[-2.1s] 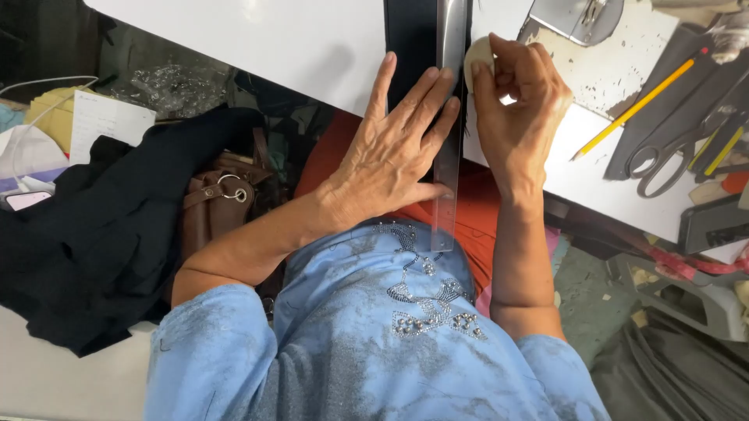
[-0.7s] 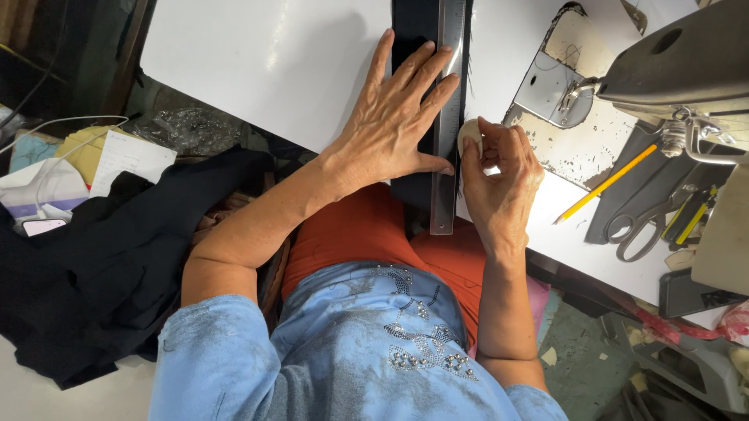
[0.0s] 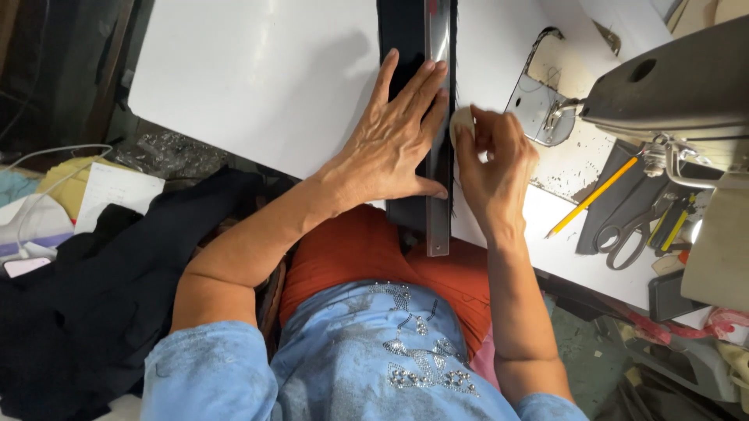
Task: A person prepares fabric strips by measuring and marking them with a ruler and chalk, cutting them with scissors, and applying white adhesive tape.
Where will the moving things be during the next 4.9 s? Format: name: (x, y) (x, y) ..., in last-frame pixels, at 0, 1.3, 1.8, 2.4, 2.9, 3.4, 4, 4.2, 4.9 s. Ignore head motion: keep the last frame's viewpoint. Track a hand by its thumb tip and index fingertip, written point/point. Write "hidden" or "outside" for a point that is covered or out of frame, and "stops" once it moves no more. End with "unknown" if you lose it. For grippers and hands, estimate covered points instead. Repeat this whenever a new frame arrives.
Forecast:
clear plastic ruler: (438, 123) (438, 220) (438, 206) (443, 140) (443, 142) (443, 142) (445, 146) (435, 210) (438, 151)
white tailor's chalk: (461, 124) (468, 175) (466, 172) (466, 169) (465, 169) (465, 168) (472, 64) (463, 136) (460, 160)
black fabric strip: (412, 94) (419, 159) (419, 133) (421, 110) (421, 110) (421, 110) (422, 103) (421, 134) (419, 146)
left hand: (447, 199)/(444, 90) (440, 298)/(445, 207) (442, 272)/(450, 181) (450, 211)/(458, 108) (449, 210)/(459, 106) (452, 210)/(460, 105) (451, 223)/(457, 116) (439, 280)/(448, 185) (441, 221)/(454, 118)
right hand: (466, 128)/(469, 118) (472, 174)/(482, 163) (470, 175)/(479, 163) (471, 176)/(477, 162) (470, 176)/(477, 163) (469, 173)/(477, 161) (481, 69)/(483, 64) (468, 140)/(475, 130) (465, 168)/(473, 154)

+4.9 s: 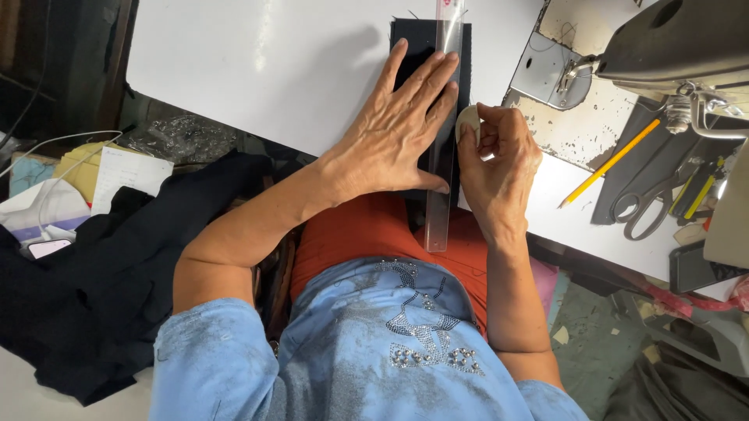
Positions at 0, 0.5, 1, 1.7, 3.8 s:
clear plastic ruler: (444, 117) (443, 114) (443, 115) (441, 129) (631, 255)
white tailor's chalk: (467, 124) (466, 125) (478, 24) (487, 156) (568, 312)
black fabric strip: (426, 111) (426, 111) (426, 111) (426, 111) (404, 58)
left hand: (449, 191)/(460, 80) (452, 186)/(460, 76) (450, 192)/(456, 80) (450, 198)/(452, 89) outside
right hand: (472, 132)/(480, 116) (471, 132)/(476, 118) (485, 23)/(488, 21) (495, 165)/(499, 150) (585, 327)/(591, 321)

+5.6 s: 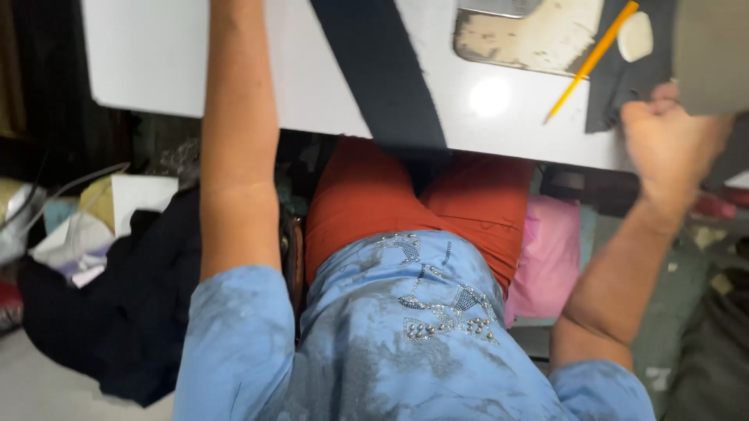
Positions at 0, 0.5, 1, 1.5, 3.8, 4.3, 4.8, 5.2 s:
black-handled scissors: (655, 96) (691, 138) (616, 192) (472, 180) (456, 178) (463, 184) (490, 191) (489, 196)
black fabric strip: hidden hidden (376, 148) (363, 161) (372, 27) (372, 27) (400, 115) (395, 99)
right hand: (645, 113)/(653, 110) (700, 133)/(698, 128) (617, 253)/(618, 242) (497, 237)/(501, 226) (492, 236)/(491, 230) (491, 244)/(489, 235) (514, 254)/(508, 248) (517, 253)/(506, 247)

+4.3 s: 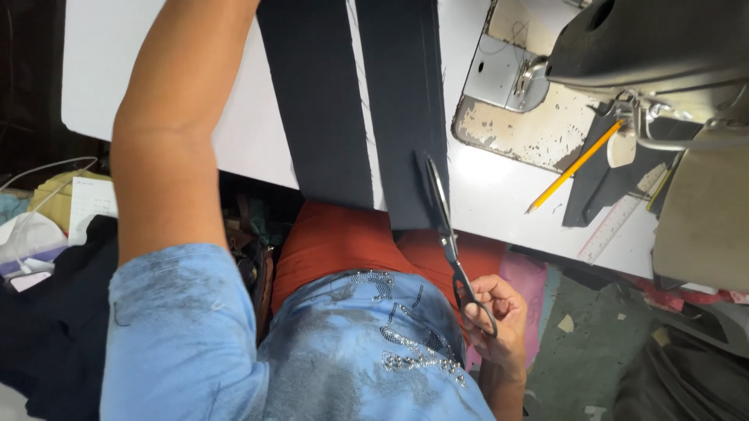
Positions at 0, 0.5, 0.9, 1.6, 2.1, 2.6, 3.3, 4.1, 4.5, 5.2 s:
black-handled scissors: (449, 242) (476, 251) (475, 254) (462, 284) (446, 259) (446, 256) (446, 251) (441, 234) (439, 224) (439, 210)
black fabric strip: (404, 105) (401, 190) (398, 165) (400, 183) (401, 184) (398, 183) (400, 172) (393, 155) (388, 139) (386, 123)
black fabric strip: hidden (300, 238) (300, 238) (300, 238) (300, 238) (267, 198) (271, 171) (272, 141) (276, 128) (284, 111)
right hand: (469, 305)/(467, 295) (489, 319)/(483, 308) (492, 317)/(482, 307) (507, 344)/(478, 335) (470, 326)/(455, 310) (446, 322)/(452, 310) (452, 321)/(453, 304) (441, 299)/(449, 292) (443, 290)/(445, 279) (445, 275)/(446, 267)

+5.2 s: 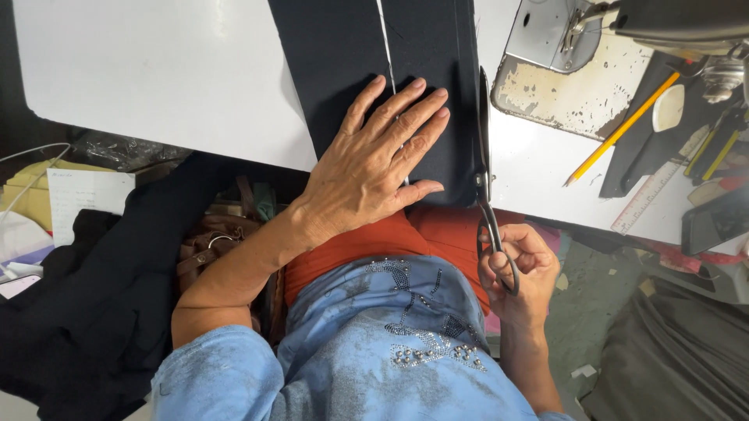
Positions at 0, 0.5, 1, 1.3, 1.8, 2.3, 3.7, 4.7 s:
black-handled scissors: (483, 180) (484, 163) (482, 143) (479, 136) (477, 143) (482, 202) stops
black fabric strip: (433, 82) (435, 75) (431, 64) (430, 60) (428, 77) (428, 77) (436, 129) (438, 126)
black fabric strip: (334, 70) (336, 63) (333, 55) (331, 50) (273, 66) (234, 88) stops
left hand: (443, 183)/(447, 113) (445, 182)/(450, 112) (443, 183)/(449, 112) (441, 187)/(448, 115) (393, 122)/(361, 28) (356, 15)/outside (431, 170)/(424, 65) (430, 174)/(424, 67)
right hand: (496, 251)/(490, 241) (486, 232)/(490, 227) (493, 214)/(492, 211) (488, 204)/(488, 202) (483, 213)/(486, 208) (494, 271)/(496, 263) (488, 279)/(486, 268) (488, 276)/(481, 262)

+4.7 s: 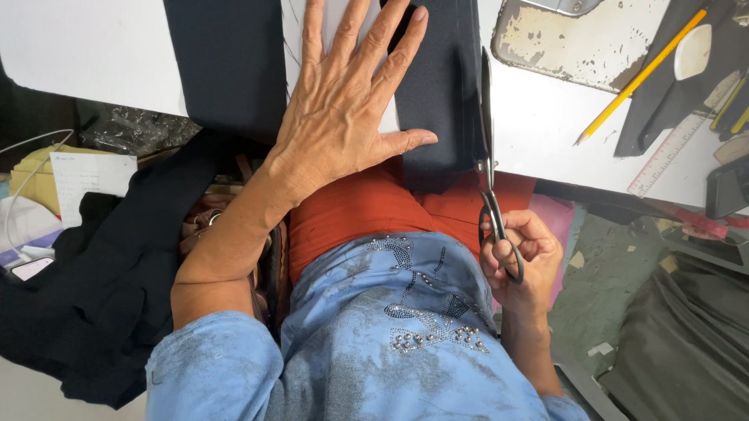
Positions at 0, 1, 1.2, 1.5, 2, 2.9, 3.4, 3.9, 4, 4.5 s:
black-handled scissors: (487, 167) (485, 129) (486, 120) (484, 117) (483, 93) (494, 184) (490, 175) (489, 163) stops
black fabric strip: (442, 80) (439, 48) (439, 43) (436, 41) (434, 23) (434, 20) (442, 76) (448, 78) (447, 78) (442, 72)
left hand: (435, 134)/(425, 11) (439, 143)/(434, 6) (439, 142)/(434, 7) (437, 143)/(432, 6) (435, 142)/(432, 8) (454, 141)/(460, 61) (445, 118)/outside stops
right hand: (499, 240)/(492, 228) (497, 202)/(490, 197) (494, 193)/(489, 189) (494, 194)/(489, 189) (493, 168)/(489, 168) (507, 257)/(506, 246) (506, 248)/(496, 236) (494, 236)/(493, 226) (494, 237)/(493, 226) (498, 230)/(497, 218)

